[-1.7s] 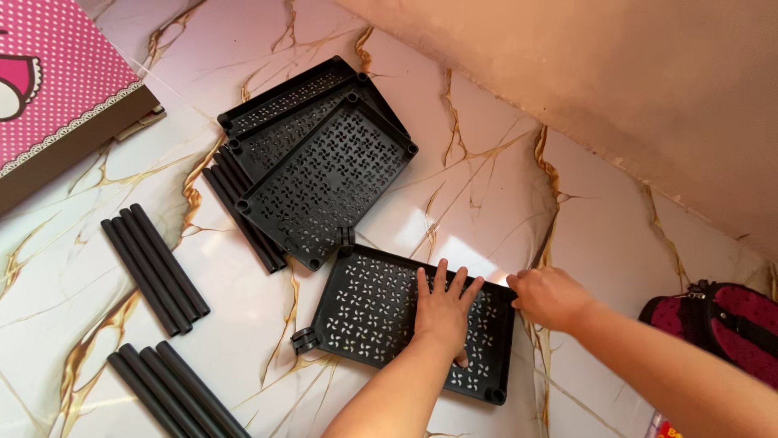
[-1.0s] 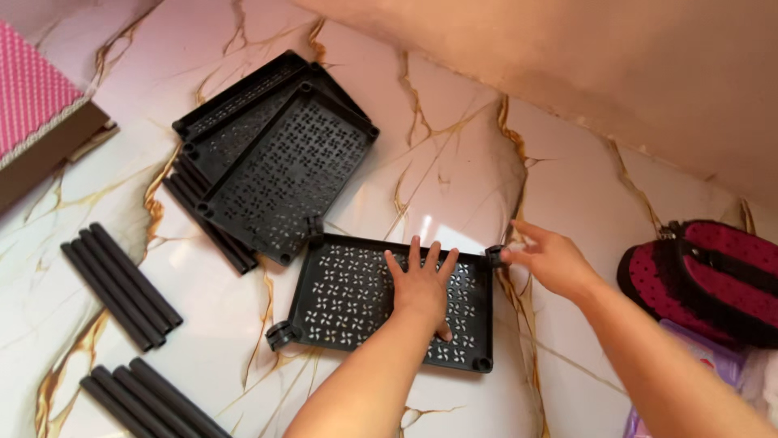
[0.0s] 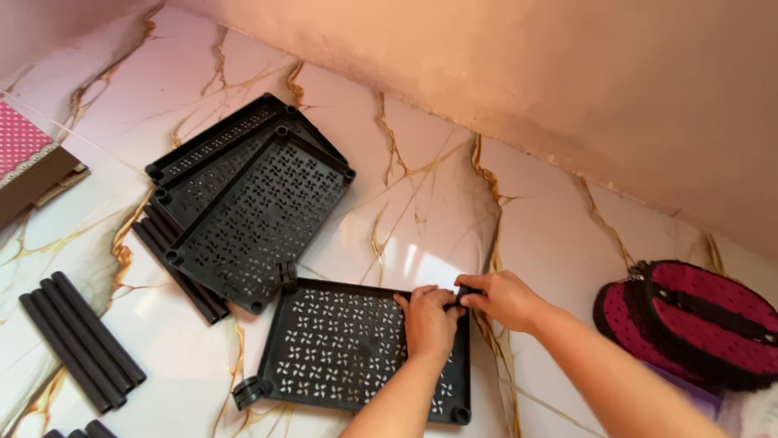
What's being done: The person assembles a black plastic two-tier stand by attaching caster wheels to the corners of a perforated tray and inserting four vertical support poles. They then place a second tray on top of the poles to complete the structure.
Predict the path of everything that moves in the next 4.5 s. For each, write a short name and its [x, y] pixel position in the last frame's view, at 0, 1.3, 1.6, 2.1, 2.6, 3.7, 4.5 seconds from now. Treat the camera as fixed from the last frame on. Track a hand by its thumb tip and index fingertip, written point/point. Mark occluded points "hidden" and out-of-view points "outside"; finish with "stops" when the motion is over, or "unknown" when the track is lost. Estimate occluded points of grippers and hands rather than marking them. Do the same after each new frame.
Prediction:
black caster wheel: hidden hidden outside outside outside [117, 417] [203, 411]
left hand: [462, 308]/[459, 301] [464, 306]/[456, 296] [451, 320]/[449, 277] [311, 395]/[320, 344] outside/[111, 410] outside/[103, 417] outside/[187, 406]
right hand: [463, 298]/[457, 280] [470, 297]/[466, 279] [476, 296]/[476, 279] [443, 289]/[457, 260] outside/[227, 404] outside/[213, 411] [220, 402]/[214, 409]

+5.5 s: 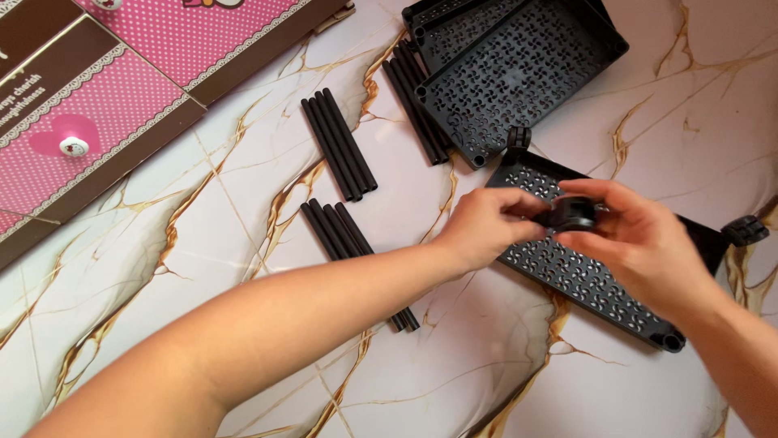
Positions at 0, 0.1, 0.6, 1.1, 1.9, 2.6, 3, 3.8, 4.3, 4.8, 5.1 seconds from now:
black caster wheel: [571, 215] [606, 220] [704, 259] [721, 336] [716, 335] [687, 327] hidden hidden hidden [711, 343] [711, 343]
left hand: [537, 236]/[542, 211] [570, 227]/[572, 204] [659, 255]/[679, 226] [618, 336]/[621, 318] [617, 309]/[618, 314] [622, 309]/[623, 314] [623, 315]/[625, 318] [631, 326]/[631, 323] [636, 325]/[635, 319] [622, 338]/[634, 305] [563, 302]/[573, 278]
right hand: [568, 239]/[560, 193] [599, 244]/[588, 198] [692, 286]/[692, 243] [701, 351]/[695, 311] [701, 349]/[701, 312] [680, 338]/[697, 320] [682, 347]/[683, 329] [676, 345]/[683, 332] [678, 343]/[687, 329] [705, 366]/[759, 307] [706, 368]/[748, 323]

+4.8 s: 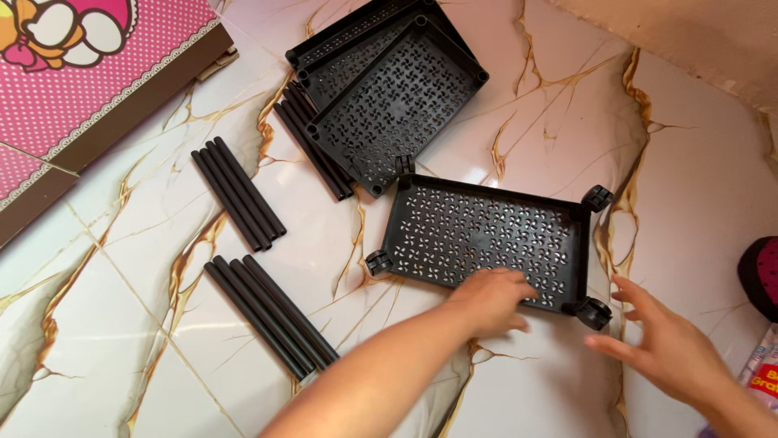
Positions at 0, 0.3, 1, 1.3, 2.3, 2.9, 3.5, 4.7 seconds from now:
black perforated tray: [485, 243] [485, 243] [485, 243] [485, 243] [530, 221] [558, 101] [519, 54] outside
black caster wheel: [597, 198] [597, 198] [597, 198] [597, 198] [680, 136] outside outside outside
black caster wheel: [592, 313] [592, 313] [592, 313] [592, 313] [671, 306] outside outside outside
left hand: [526, 330]/[531, 298] [473, 308]/[478, 284] [375, 202]/[374, 212] [373, 199]/[385, 225] [376, 169]/[395, 202] [283, 79]/[293, 94] [206, 98]/[243, 81] outside
right hand: [590, 340]/[619, 280] [592, 341]/[614, 295] [623, 266]/[608, 272] [620, 251]/[594, 261] [669, 227]/[657, 213] outside outside outside

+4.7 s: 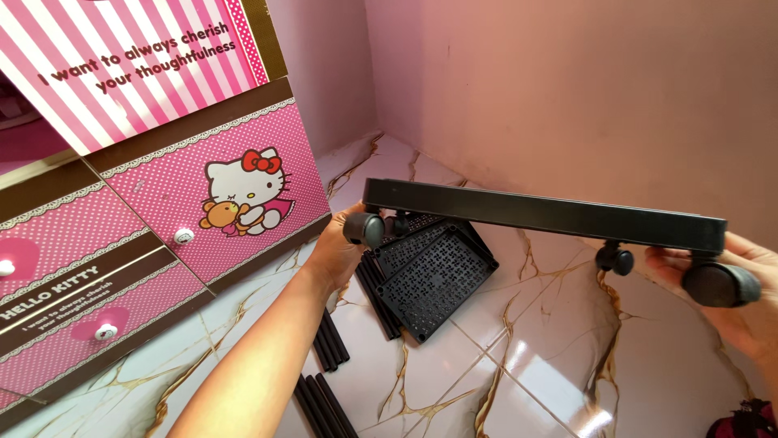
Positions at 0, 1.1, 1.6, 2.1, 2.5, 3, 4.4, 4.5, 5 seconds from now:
black perforated tray: [535, 217] [520, 256] [526, 268] [545, 301] [544, 331] [534, 354] [541, 352] stops
black caster wheel: [717, 283] [658, 349] [656, 360] [653, 391] [615, 422] outside hidden hidden hidden
left hand: [374, 205]/[384, 211] [391, 240]/[398, 224] [410, 250]/[411, 234] [437, 274]/[441, 271] [450, 269]/[464, 290] [456, 286]/[471, 306] [513, 360]/[514, 321] [517, 367]/[518, 330] [519, 369]/[518, 332]
right hand: [701, 237]/[670, 234] [669, 272]/[655, 258] [669, 292]/[667, 269] [672, 334]/[673, 307] [641, 382]/[653, 363] [615, 410]/[629, 394] [552, 397]/[574, 363] [539, 394]/[557, 360] [536, 397]/[551, 364]

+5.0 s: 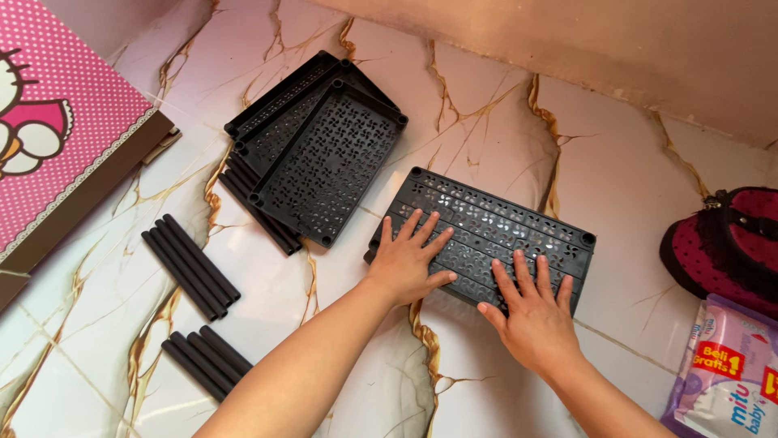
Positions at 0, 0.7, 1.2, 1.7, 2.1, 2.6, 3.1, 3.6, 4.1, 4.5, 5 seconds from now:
black support pole: [229, 349] [229, 349] [229, 349] [229, 349] [288, 349] [293, 342] [310, 349] [367, 302] [372, 283] [367, 269] [411, 258]
bunch of three black poles: [203, 361] [203, 361] [203, 361] [203, 361] [203, 361] [252, 370] [272, 366] [339, 318] [333, 314] [315, 332] [315, 332]
left hand: [455, 279]/[450, 230] [264, 327]/[274, 304] [273, 414]/[287, 409] [292, 410]/[293, 410] [298, 393]/[303, 396] [205, 367]/[164, 369] [272, 396]/[251, 382] [339, 346]/[328, 333] [329, 328]/[313, 326] [308, 304]/[301, 259] [288, 269]/[288, 239]
right hand: [481, 306]/[496, 259] [404, 340]/[388, 283] [306, 384]/[286, 367] [316, 379]/[294, 362] [327, 370]/[308, 346] [286, 367]/[294, 333] [298, 383]/[289, 353] [361, 329]/[357, 303] [370, 317]/[366, 286] [364, 309]/[356, 275] [383, 255]/[360, 260]

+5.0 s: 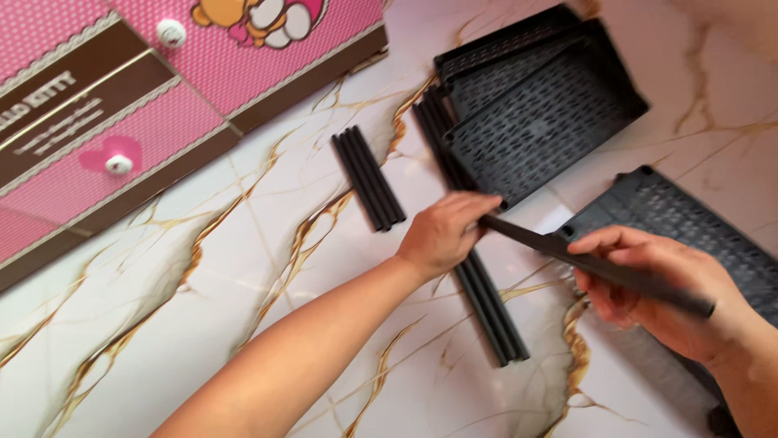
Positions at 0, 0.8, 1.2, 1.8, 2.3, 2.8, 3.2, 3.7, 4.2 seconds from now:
black support pole: [596, 265] [636, 195] [636, 189] [607, 194] [609, 186] [615, 186] [626, 181] [633, 184] [627, 187]
left hand: [481, 228]/[498, 199] [528, 261]/[545, 217] [533, 270]/[539, 219] [560, 254]/[570, 222] [554, 252]/[559, 234] [566, 255]/[563, 235] [570, 248]/[570, 227] [575, 250]/[581, 220] [577, 249]/[586, 220]
right hand: [612, 256]/[571, 250] [628, 193]/[624, 183] [622, 190]/[619, 179] [596, 203]/[599, 186] [598, 193]/[601, 189] [599, 195]/[601, 184] [604, 191]/[597, 185] [594, 178]/[624, 203] [594, 177]/[619, 204]

